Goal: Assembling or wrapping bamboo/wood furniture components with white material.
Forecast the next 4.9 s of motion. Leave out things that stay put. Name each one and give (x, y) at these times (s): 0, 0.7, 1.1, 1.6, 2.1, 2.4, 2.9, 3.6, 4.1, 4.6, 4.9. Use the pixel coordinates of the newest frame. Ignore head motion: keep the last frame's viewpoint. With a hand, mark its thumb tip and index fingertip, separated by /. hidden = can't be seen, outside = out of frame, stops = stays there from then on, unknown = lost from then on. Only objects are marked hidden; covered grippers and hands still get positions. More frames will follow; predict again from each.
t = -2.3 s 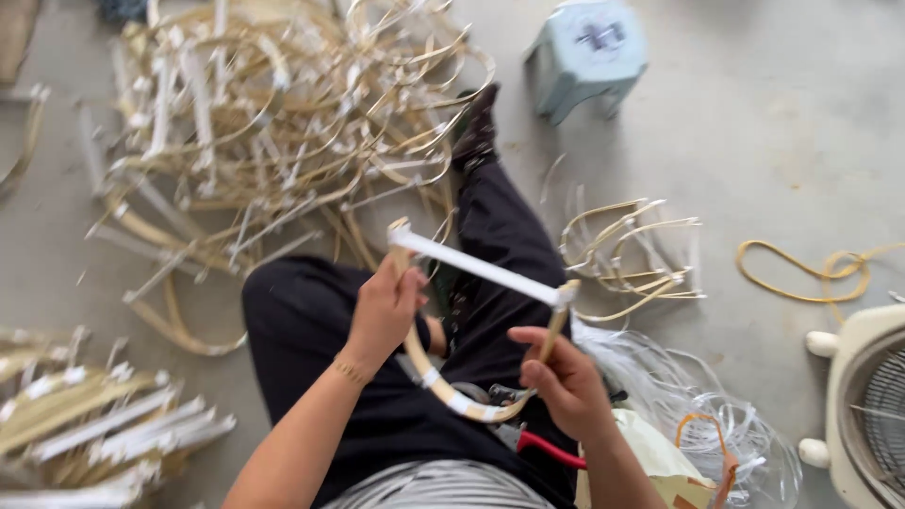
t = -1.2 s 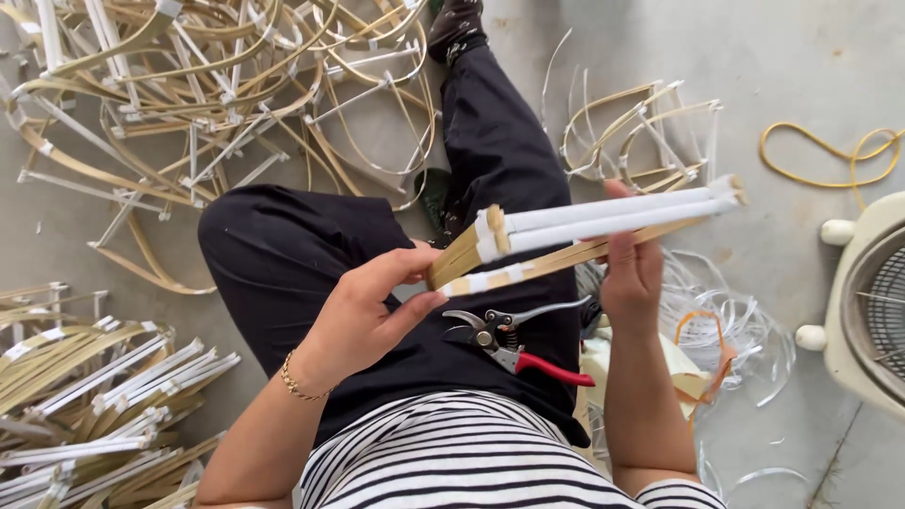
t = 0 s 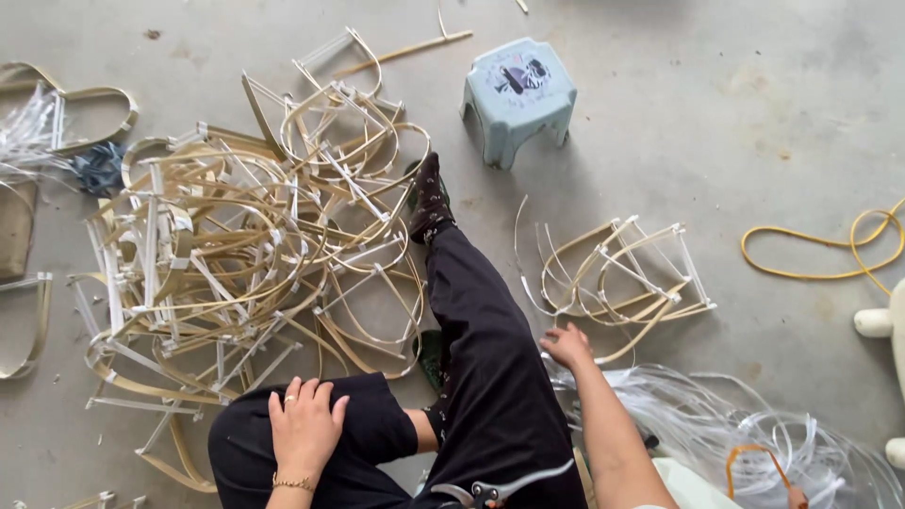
U-shaped bamboo frame with white crossbar: hidden (587, 304) (409, 378) (421, 385) (418, 380) (419, 384) (405, 382) hidden hidden hidden hidden
U-shaped bamboo frame with white crossbar: hidden hidden hidden hidden (618, 257) (618, 257) (618, 257) (618, 257) (623, 264) (390, 366) (391, 425)
left hand: (343, 399)/(325, 384) (409, 415)/(411, 385) (374, 396)/(380, 374) (346, 412)/(344, 389) (347, 421)/(323, 382) (350, 426)/(316, 386) (346, 402)/(318, 365) (276, 349)/(258, 330) (360, 382)/(360, 368) (285, 337)/(340, 334) (262, 390)/(286, 433)
right hand: (541, 343)/(550, 332) (641, 367)/(651, 336) outside (524, 334)/(529, 297) (479, 375)/(490, 337) (479, 377)/(479, 342) (459, 426)/(471, 375) (559, 337)/(579, 310) (596, 287)/(598, 285) (438, 489)/(457, 476) (472, 367)/(453, 352)

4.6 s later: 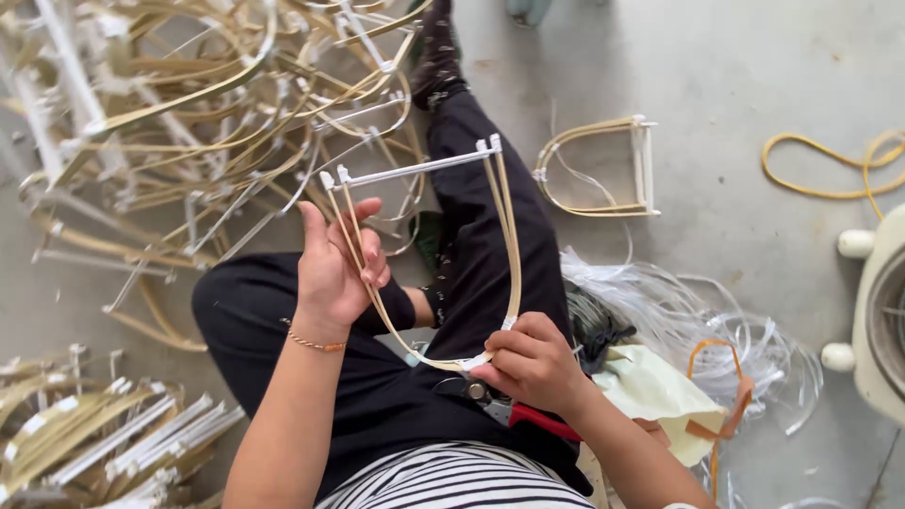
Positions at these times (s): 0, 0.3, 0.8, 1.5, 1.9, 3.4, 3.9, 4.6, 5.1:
U-shaped bamboo frame with white crossbar: (427, 252) (424, 311) (472, 317) (462, 287) (531, 288) (311, 217) (346, 228) (323, 220) (327, 232)
left hand: (312, 206)/(377, 209) (289, 262)/(319, 309) (313, 275)/(347, 326) (373, 280)/(382, 253) (423, 306)/(433, 277) (397, 294)/(408, 282) (400, 302)/(411, 292) (395, 305)/(407, 290) (402, 311)/(416, 293)
right hand: (472, 374)/(494, 364) (526, 259)/(501, 242) (573, 288)/(545, 329) (539, 394)/(512, 366) (677, 457)/(585, 408) (525, 311)/(541, 293) (519, 296)/(523, 291) (470, 319)/(471, 302) (529, 303)/(514, 259)

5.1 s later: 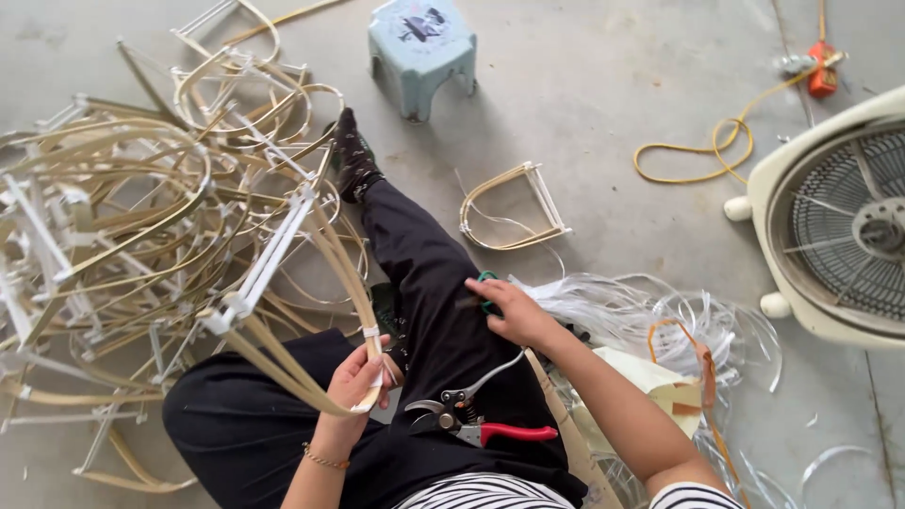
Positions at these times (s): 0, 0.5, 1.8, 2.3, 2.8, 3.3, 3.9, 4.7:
U-shaped bamboo frame with white crossbar: (297, 304) (301, 313) (286, 301) (370, 290) (299, 303) (426, 276) (522, 310) (493, 231)
green-handled scissors: (488, 291) (505, 295) (456, 341) (457, 336) (461, 337) (478, 310) (468, 306) (466, 298)
left hand: (379, 355)/(390, 338) (380, 358)/(381, 327) (394, 355)/(390, 312) (419, 361)/(410, 335) (407, 373)/(424, 352) (420, 355)/(430, 334) (417, 339)/(428, 318) (426, 331)/(433, 308)
right hand: (492, 319)/(468, 283) (498, 295)/(487, 273) (448, 363)/(426, 325) (443, 353)/(431, 315) (449, 353)/(441, 315) (458, 326)/(450, 302) (442, 321)/(449, 293) (442, 305)/(447, 285)

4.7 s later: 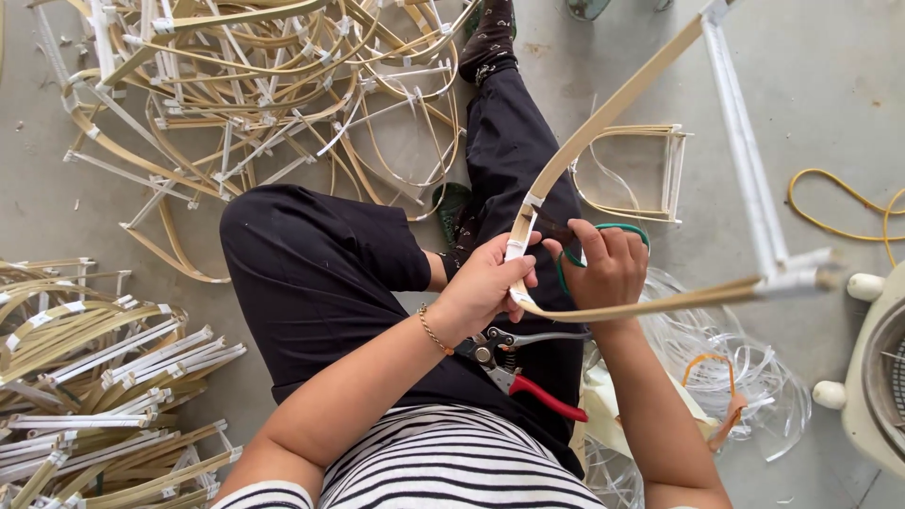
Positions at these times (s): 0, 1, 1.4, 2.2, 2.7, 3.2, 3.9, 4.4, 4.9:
U-shaped bamboo frame with white crossbar: (658, 191) (619, 289) (578, 301) (527, 272) (621, 200) (622, 181) (632, 195) (630, 194) (639, 220)
green-handled scissors: (583, 246) (600, 252) hidden hidden (607, 266) stops
dark crumpled cloth: hidden hidden hidden hidden hidden (569, 322) (579, 319) (649, 301) (659, 240)
left hand: (528, 258)/(540, 239) (495, 237)/(504, 208) (465, 220)/(460, 198) (456, 219)/(455, 181) (496, 267)/(497, 242) (543, 242)/(541, 247) (559, 250)/(555, 255) (558, 254)/(553, 260) (575, 272)/(559, 278)
right hand: (552, 240)/(575, 224) (598, 270)/(613, 244) (617, 265)/(627, 243) (583, 301)/(570, 283) (695, 286)/(673, 251) (586, 315)/(587, 322) (589, 335)/(595, 335) (684, 305)/(664, 289) (633, 261)/(628, 230)

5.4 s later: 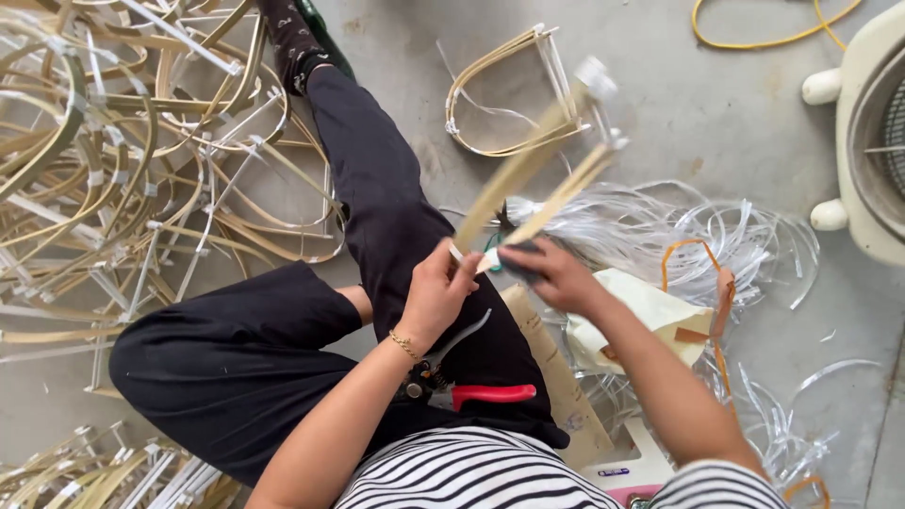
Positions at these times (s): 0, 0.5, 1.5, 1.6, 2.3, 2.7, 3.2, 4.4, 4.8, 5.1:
U-shaped bamboo frame with white crossbar: (540, 173) (580, 209) (517, 184) (529, 214) (547, 208) (546, 211) (501, 219) hidden hidden hidden
U-shaped bamboo frame with white crossbar: (509, 96) (509, 96) (509, 96) (509, 96) (509, 96) (509, 96) (509, 96) (543, 89) (462, 207) (411, 264)
dark crumpled cloth: (520, 260) (510, 212) (526, 226) (534, 219) (592, 164) (506, 219) (523, 234) hidden hidden hidden
left hand: (478, 255)/(470, 260) (484, 268)/(509, 269) (473, 281)/(484, 268) (473, 280)/(495, 256) (472, 290)/(493, 260) (484, 275)/(501, 246) (474, 259)/(492, 244) (286, 282)/(293, 269) (321, 207)/(379, 207) (266, 273)/(302, 293)
right hand: (541, 271)/(511, 246) (493, 213)/(485, 197) (523, 247)/(500, 226) (516, 265)/(493, 252) (581, 190)/(567, 167) (519, 219)/(511, 199) (511, 248)/(504, 217) (503, 141)/(504, 137) (505, 300)/(525, 296) (482, 289)/(492, 245)

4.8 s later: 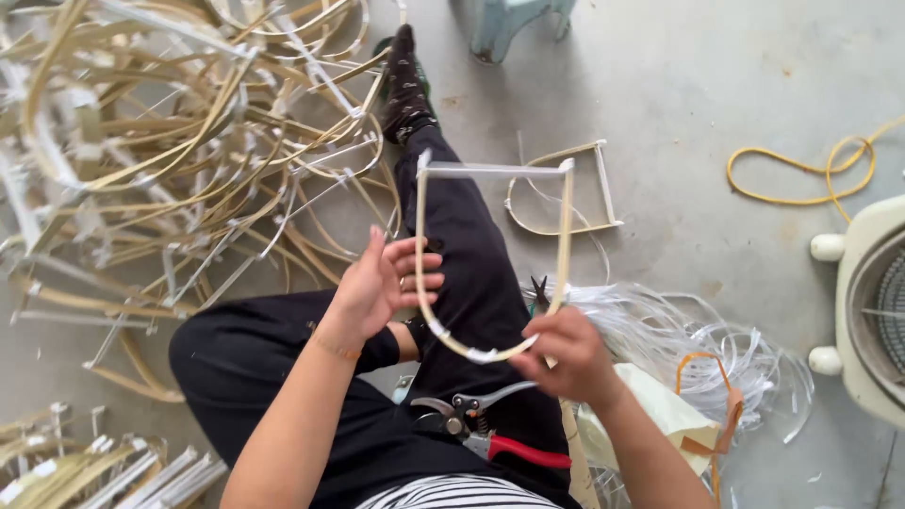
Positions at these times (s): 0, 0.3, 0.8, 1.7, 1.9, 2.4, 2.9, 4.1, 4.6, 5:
U-shaped bamboo frame with white crossbar: (492, 257) (415, 328) (384, 381) (433, 334) (417, 277) hidden hidden hidden hidden hidden
U-shaped bamboo frame with white crossbar: (566, 191) (566, 191) (566, 191) (566, 191) (566, 191) (566, 191) (528, 156) (317, 327) (479, 305) (498, 331)
left hand: (373, 230)/(421, 242) (317, 275)/(345, 301) (330, 328)/(326, 295) (324, 336)/(322, 308) (310, 325)/(309, 302) (298, 293)/(294, 279) (375, 306)/(381, 300) (327, 318)/(327, 288) (336, 442)/(321, 394) (370, 481)/(362, 429)
right hand: (523, 346)/(543, 345) (519, 326)/(531, 291) (484, 378)/(469, 353) (526, 367)/(529, 326) (544, 311)/(549, 272) (524, 235)/(533, 216) (534, 195)/(534, 200) (385, 469)/(382, 424) (517, 315)/(506, 273) (509, 314)/(500, 275)

